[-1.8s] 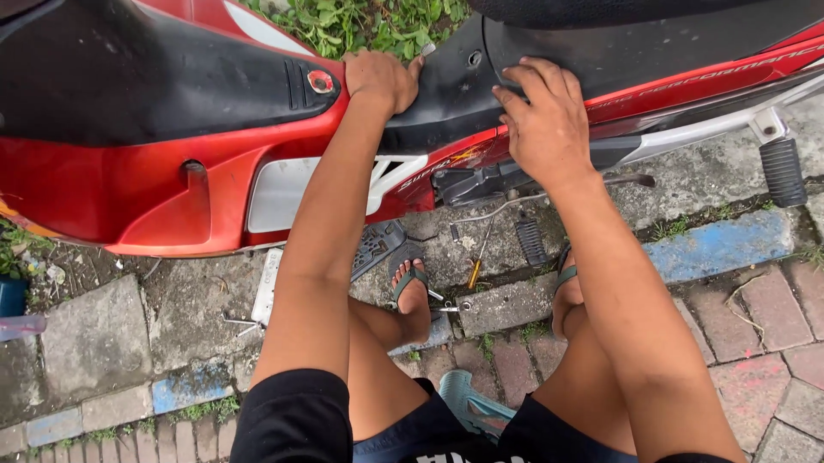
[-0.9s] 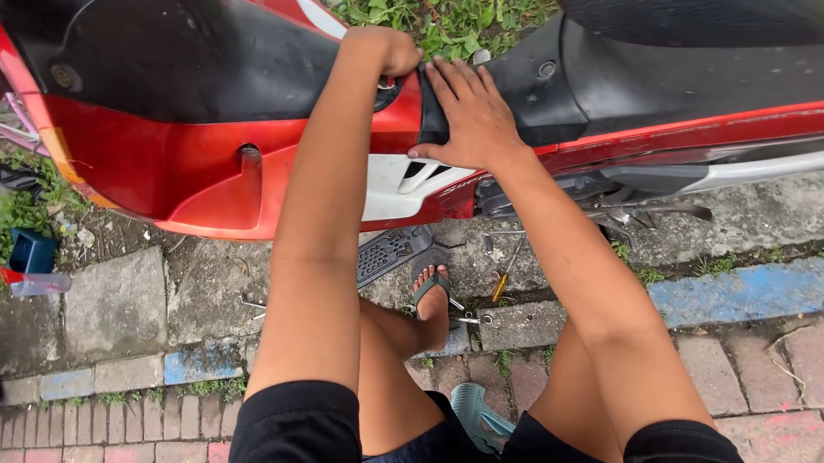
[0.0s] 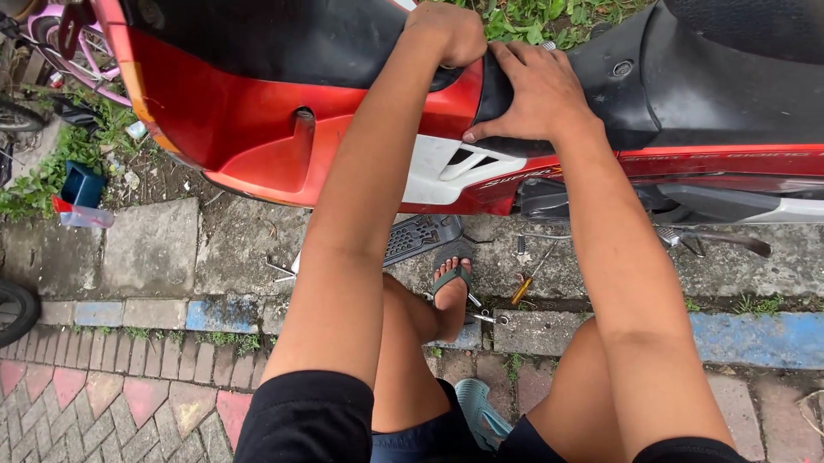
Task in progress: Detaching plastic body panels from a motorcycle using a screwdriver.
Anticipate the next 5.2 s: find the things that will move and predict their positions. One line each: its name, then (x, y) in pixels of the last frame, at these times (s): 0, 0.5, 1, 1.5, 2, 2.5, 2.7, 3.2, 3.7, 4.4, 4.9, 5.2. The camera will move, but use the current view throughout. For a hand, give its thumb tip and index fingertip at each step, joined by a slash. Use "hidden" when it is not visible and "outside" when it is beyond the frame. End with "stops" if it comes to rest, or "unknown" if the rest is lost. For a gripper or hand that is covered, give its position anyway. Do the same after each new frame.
left hand: (472, 37)/(461, 59) (462, 39)/(453, 63) (510, 66)/(510, 46) (613, 136)/(639, 26) (626, 120)/(589, 35) (547, 65)/(503, 58) (486, 47)/(477, 62) (485, 49)/(479, 60) (510, 110)/(486, 55) (492, 133)/(502, 44) (498, 143)/(502, 40) (500, 144)/(509, 33)
right hand: (467, 139)/(491, 40) (468, 140)/(489, 40) (493, 129)/(523, 66) (650, 159)/(686, 156) (615, 175)/(649, 150) (595, 186)/(633, 141) (594, 179)/(633, 139) (594, 164)/(638, 130) (624, 141)/(669, 111) (652, 131)/(673, 118) (651, 139)/(641, 104) (640, 148)/(637, 103)

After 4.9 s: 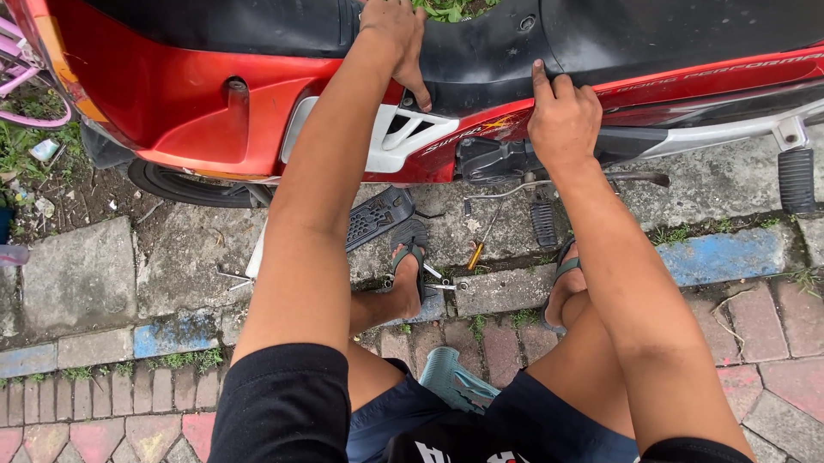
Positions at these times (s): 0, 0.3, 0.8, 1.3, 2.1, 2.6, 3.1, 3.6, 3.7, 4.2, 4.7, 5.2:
left hand: (427, 113)/(417, 16) (429, 113)/(423, 9) (535, 93)/outside (531, 87)/outside (396, 19)/(393, 32) (384, 21)/(384, 32) (389, 26)/(383, 45) (384, 25)/(382, 48) (386, 25)/(384, 48) (404, 36)/(394, 45) (485, 69)/(474, 28) (488, 106)/(476, 61)
right hand: (554, 93)/(541, 62) (547, 103)/(539, 63) (539, 111)/(548, 61) (553, 125)/(563, 83) (519, 130)/(524, 88) (428, 130)/(433, 46) (410, 119)/(394, 14) (409, 119)/(395, 25) (409, 118)/(394, 25) (401, 121)/(403, 16) (467, 120)/(477, 34) (488, 151)/(477, 98)

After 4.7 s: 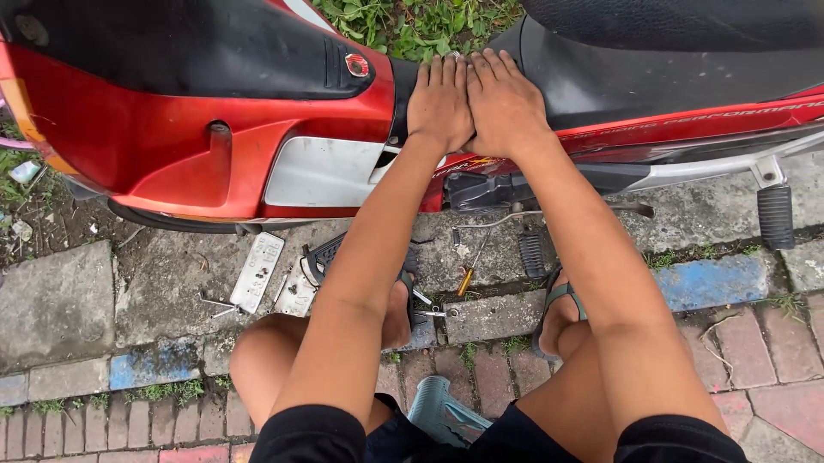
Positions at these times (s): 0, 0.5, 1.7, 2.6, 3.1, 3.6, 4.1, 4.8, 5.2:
left hand: (474, 96)/(463, 56) (478, 132)/(465, 88) (383, 224)/(399, 192) (430, 252)/(427, 231) (428, 249)/(424, 225) (424, 252)/(421, 227) (430, 248)/(425, 225) (435, 225)/(439, 208) (402, 260)/(398, 240)
right hand: (457, 145)/(466, 62) (479, 176)/(468, 124) (485, 224)/(494, 195) (466, 309)/(466, 314) (455, 291)/(456, 295) (470, 270)/(475, 271) (468, 260)/(474, 260) (450, 244)/(449, 242) (494, 307)/(494, 306)

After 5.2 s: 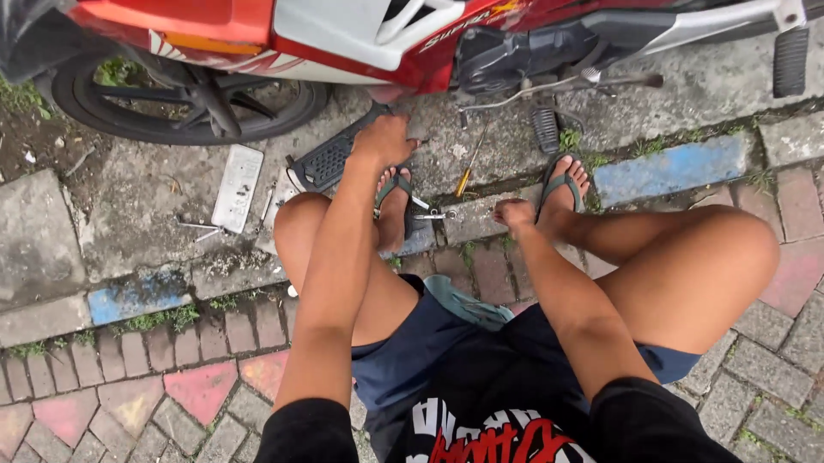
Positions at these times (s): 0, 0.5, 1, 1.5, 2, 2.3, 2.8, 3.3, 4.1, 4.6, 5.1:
orange-handled screwdriver: (469, 168) (469, 168) (469, 168) (469, 168) (469, 168) (466, 170) (453, 216) (596, 88) outside outside outside
screw with red washer: hidden hidden hidden (443, 143) (415, 142) (427, 120) (454, 92) (451, 79) outside outside outside
left hand: (417, 141)/(409, 123) (415, 156)/(405, 135) (435, 143)/(428, 119) (426, 141)/(421, 125) (421, 138)/(422, 130) (429, 126)/(428, 118) (457, 96)/(459, 90) (453, 81)/(456, 72) outside outside outside
right hand: (494, 204)/(494, 204) (490, 215)/(488, 215) (468, 157)/(472, 154) (447, 145)/(445, 141) (423, 155)/(421, 155) (455, 183)/(463, 189) (449, 207)/(452, 215) (584, 102)/(590, 92) outside outside outside

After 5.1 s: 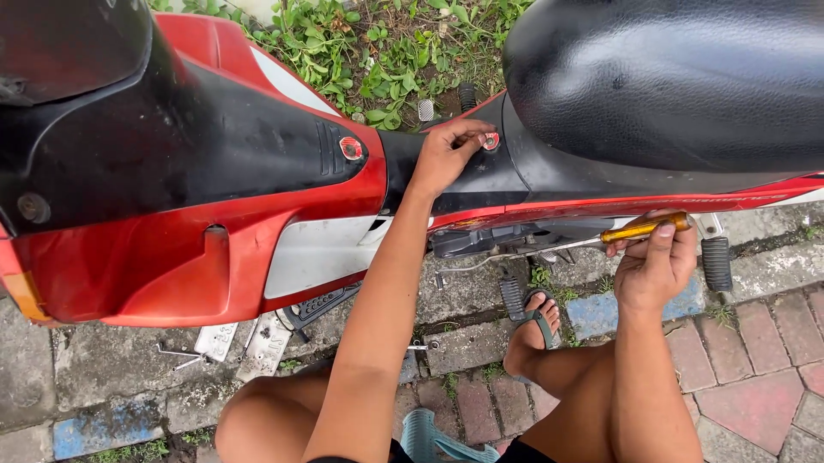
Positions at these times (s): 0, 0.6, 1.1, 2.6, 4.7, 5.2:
orange-handled screwdriver: (601, 238) (590, 226) (584, 231) (595, 236) hidden (461, 82)
left hand: (483, 136)/(494, 129) (480, 137)/(488, 133) (483, 136)/(486, 131) (494, 154)/(494, 138) (484, 140)/(485, 136) (490, 144)/(487, 144)
right hand: (667, 226)/(653, 218) (654, 214)/(640, 207) (650, 219)/(632, 210) (658, 222)/(641, 213) unknown

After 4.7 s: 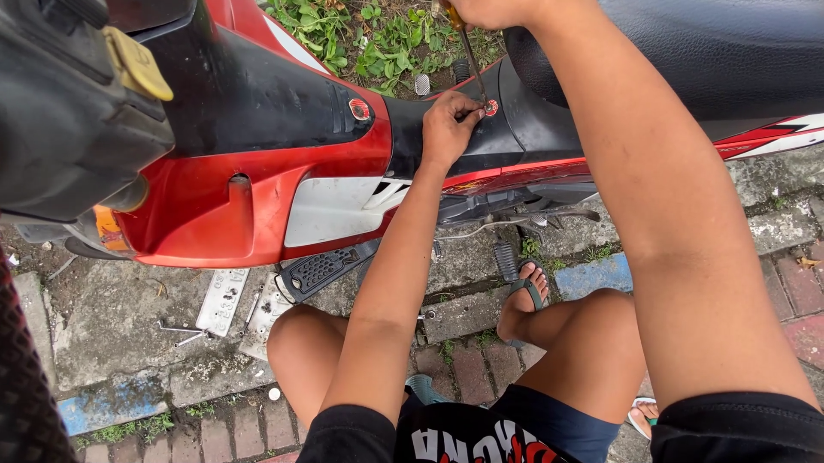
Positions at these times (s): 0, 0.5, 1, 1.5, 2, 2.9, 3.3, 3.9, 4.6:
orange-handled screwdriver: hidden (461, 45) (463, 51) (465, 49) (463, 50) (463, 56) (463, 57) (449, 72) (451, 61)

